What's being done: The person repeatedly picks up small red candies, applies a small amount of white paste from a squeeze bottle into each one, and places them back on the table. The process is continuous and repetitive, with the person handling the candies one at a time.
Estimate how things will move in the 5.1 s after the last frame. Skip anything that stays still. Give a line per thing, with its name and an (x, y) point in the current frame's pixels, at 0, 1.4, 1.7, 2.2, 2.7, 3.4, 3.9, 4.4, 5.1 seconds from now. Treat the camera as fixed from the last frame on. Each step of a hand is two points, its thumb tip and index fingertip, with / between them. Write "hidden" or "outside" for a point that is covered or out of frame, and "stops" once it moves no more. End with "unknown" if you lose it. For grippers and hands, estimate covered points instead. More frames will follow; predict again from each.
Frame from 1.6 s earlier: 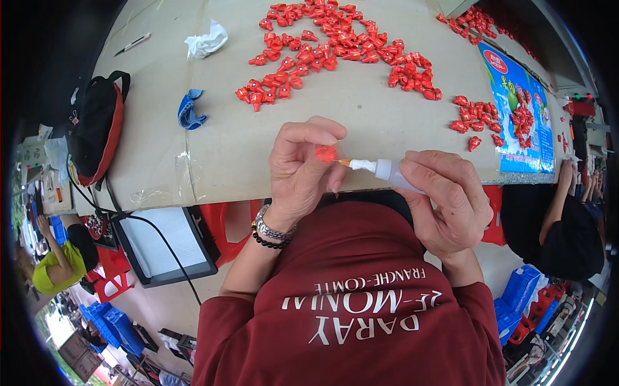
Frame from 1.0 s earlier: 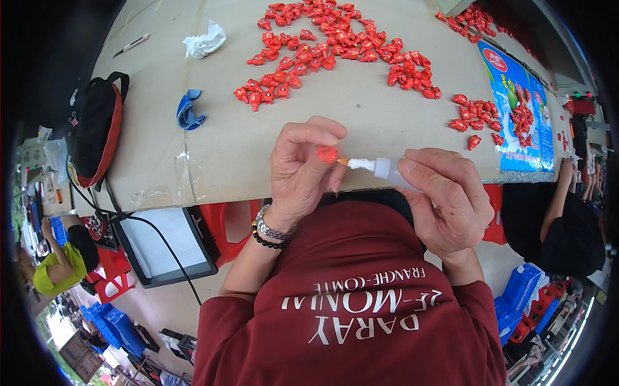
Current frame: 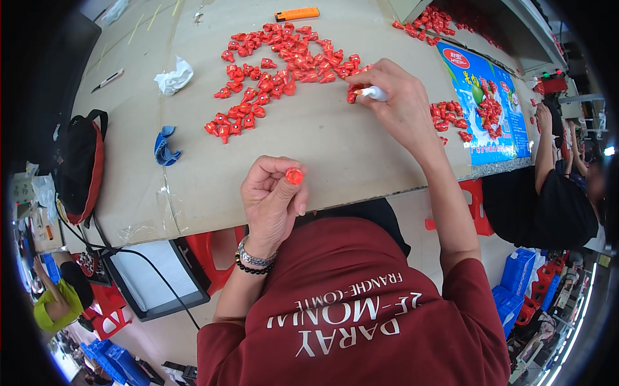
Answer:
white squeeze bottle with orange nozzle: (375, 93) (371, 156) (367, 157) (366, 164) (364, 166) (364, 161) (369, 156) (370, 161) (377, 169)
small tapered red piece: (294, 177) (315, 157) (315, 160) (319, 163) (319, 164) (317, 161) (318, 162) stops
small knobbly red piece: hidden (324, 156) (322, 159) (325, 164) (325, 165) (323, 161) (328, 159) (331, 166) (334, 167)
left hand: (291, 177)/(292, 169) (308, 162)/(312, 154) (310, 166)/(314, 161) (313, 166)/(318, 164) (312, 167)/(318, 164) (311, 164)/(317, 161) (304, 160)/(308, 156) (314, 170)/(319, 168) (317, 170)/(317, 162)
right hand: (366, 93)/(361, 86) (330, 163)/(338, 152) (328, 165)/(335, 156) (328, 171)/(335, 160) (327, 173)/(335, 160) (325, 171)/(332, 156) (332, 163)/(331, 149) (329, 170)/(339, 160) (334, 173)/(339, 157)

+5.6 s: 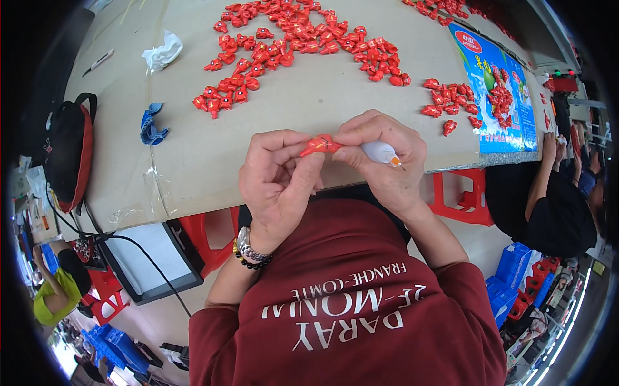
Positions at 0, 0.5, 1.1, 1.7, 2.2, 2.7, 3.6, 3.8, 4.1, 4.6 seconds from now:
white squeeze bottle with orange nozzle: (379, 152) (384, 149) (447, 118) (462, 120) (407, 120) (375, 139) (371, 137) stops
small tapered red piece: (315, 146) (327, 144) (411, 111) stops
small knobbly red piece: (332, 146) (340, 145) (421, 112) (423, 118) hidden hidden hidden hidden hidden hidden
small tapered red piece: hidden hidden hidden hidden (313, 126) (303, 139) stops
left hand: (315, 154)/(300, 138) (325, 153)/(314, 135) (323, 52)/(318, 46) (337, 54)/(329, 46) (304, 132)/(305, 121) (297, 136)/(312, 137) (300, 141)/(310, 134) stops
right hand: (335, 155)/(341, 139) (348, 148)/(351, 136) (428, 118)/(433, 104) (437, 116)/(448, 97) (400, 133)/(409, 98) (380, 149)/(388, 132) (380, 146)/(385, 131) stops

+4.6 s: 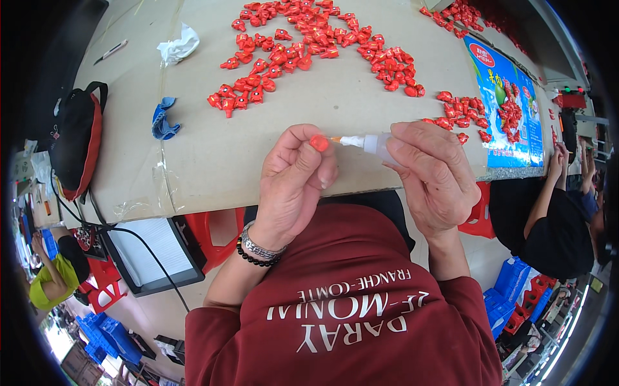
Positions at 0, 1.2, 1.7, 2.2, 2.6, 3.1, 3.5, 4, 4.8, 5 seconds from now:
white squeeze bottle with orange nozzle: (383, 146) (381, 156) (388, 153) (385, 152) (428, 122) (408, 66) (382, 74) (367, 112) (403, 124) (392, 151)
small tapered red piece: (319, 143) (315, 144) (310, 141) (311, 141) (307, 138) (301, 146) (305, 145) (302, 151) (316, 142) (320, 142)
small knobbly red piece: hidden hidden hidden hidden hidden hidden hidden hidden (352, 121) (338, 139)
left hand: (315, 146)/(322, 139) (312, 141)/(314, 135) (308, 140)/(306, 130) (308, 139)/(306, 129) (302, 139)/(302, 130) (296, 144)/(301, 140) (297, 145)/(304, 138) (296, 150)/(303, 143) (307, 144)/(316, 135) (311, 143)/(320, 137)
right hand: (391, 156)/(397, 145) (386, 166)/(396, 151) (400, 162)/(401, 147) (392, 162)/(399, 147) (416, 131)/(433, 104) (395, 67)/(398, 60) (381, 75)/(381, 68) (364, 107)/(362, 102) (362, 121)/(358, 118) (348, 142)/(347, 133)

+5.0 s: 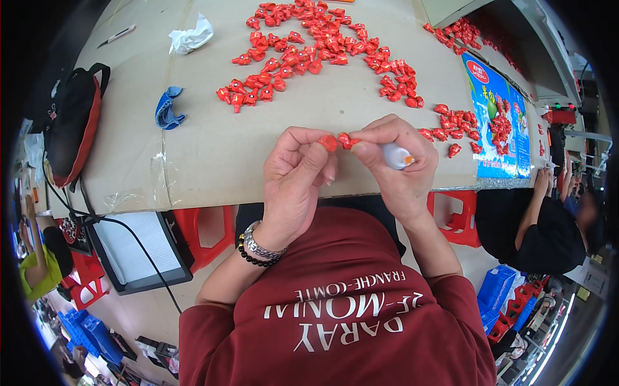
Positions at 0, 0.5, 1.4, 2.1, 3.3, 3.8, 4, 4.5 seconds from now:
white squeeze bottle with orange nozzle: (396, 155) (384, 161) (382, 165) (383, 166) (390, 156) (442, 145) (441, 143) (449, 145)
small tapered red piece: (328, 143) (330, 145) (337, 151) (338, 153) (348, 157) (409, 136) (416, 137) (411, 129)
small knobbly red piece: (346, 141) (341, 147) (346, 153) (347, 156) (357, 155) (421, 135) (427, 137) (413, 137)
left hand: (320, 143)/(327, 138) (323, 146)/(329, 143) (330, 155)/(332, 153) (330, 156)/(333, 152) (340, 161)/(340, 158) (340, 150)/(331, 132) (328, 83)/(331, 68) (336, 62)/(340, 53)
right hand: (355, 145)/(355, 137) (345, 150)/(346, 144) (343, 160)/(351, 152) (345, 163)/(352, 153) (350, 156)/(358, 152) (418, 136)/(419, 132) (424, 136)/(428, 132) (432, 135)/(436, 123)

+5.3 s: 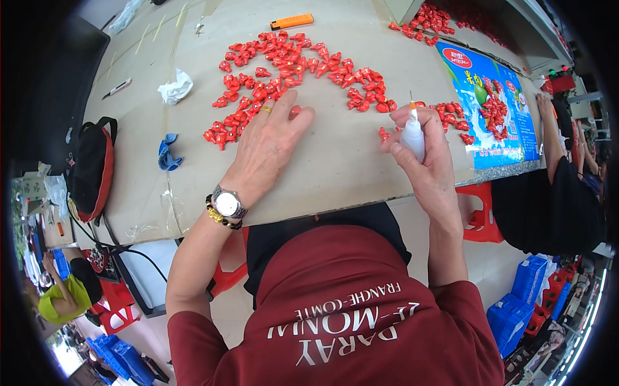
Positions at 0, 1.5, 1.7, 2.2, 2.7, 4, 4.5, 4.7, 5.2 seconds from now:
white squeeze bottle with orange nozzle: (412, 138) (351, 173) (350, 173) (350, 172) (353, 175) stops
left hand: (287, 128)/(301, 114) (287, 163)/(304, 159) (287, 164)/(305, 159) (290, 166)/(305, 160) (291, 164)/(303, 157) (292, 166)/(293, 154) (288, 166)/(283, 154) stops
right hand: (394, 145)/(401, 123) (339, 189)/(352, 164) (340, 185)/(349, 164) (341, 182)/(349, 164) (341, 191)/(354, 170) (342, 186)/(351, 171) (344, 191)/(358, 172) stops

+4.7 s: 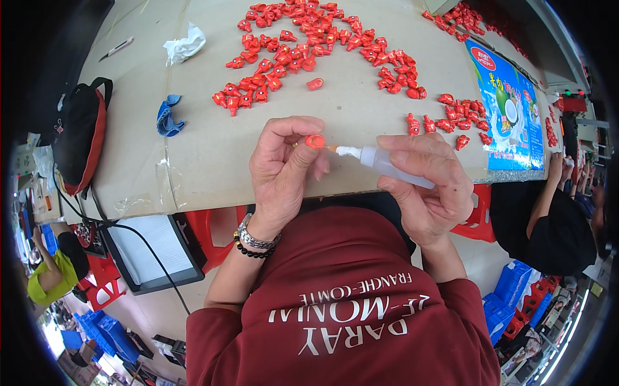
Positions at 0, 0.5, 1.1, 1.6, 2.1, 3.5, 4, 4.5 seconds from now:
white squeeze bottle with orange nozzle: (393, 165) (393, 165) (393, 165) (393, 162) (392, 164) (397, 156) (389, 157) (443, 88)
small tapered red piece: (314, 142) (316, 142) (313, 141) (311, 138) (310, 138) (301, 140) (302, 140) (310, 137)
left hand: (314, 142)/(308, 131) (315, 142)/(309, 129) (314, 141)/(308, 128) (312, 140)/(307, 127) (310, 139)/(306, 126) (302, 144)/(292, 129) (303, 140)/(294, 127) (303, 142)/(306, 134)
right hand: (377, 175)/(399, 158) (378, 175)/(398, 158) (378, 175)/(399, 158) (379, 173)/(399, 157) (379, 172)/(399, 158) (382, 170)/(409, 149) (378, 167)/(400, 149) (417, 91)/(428, 75)

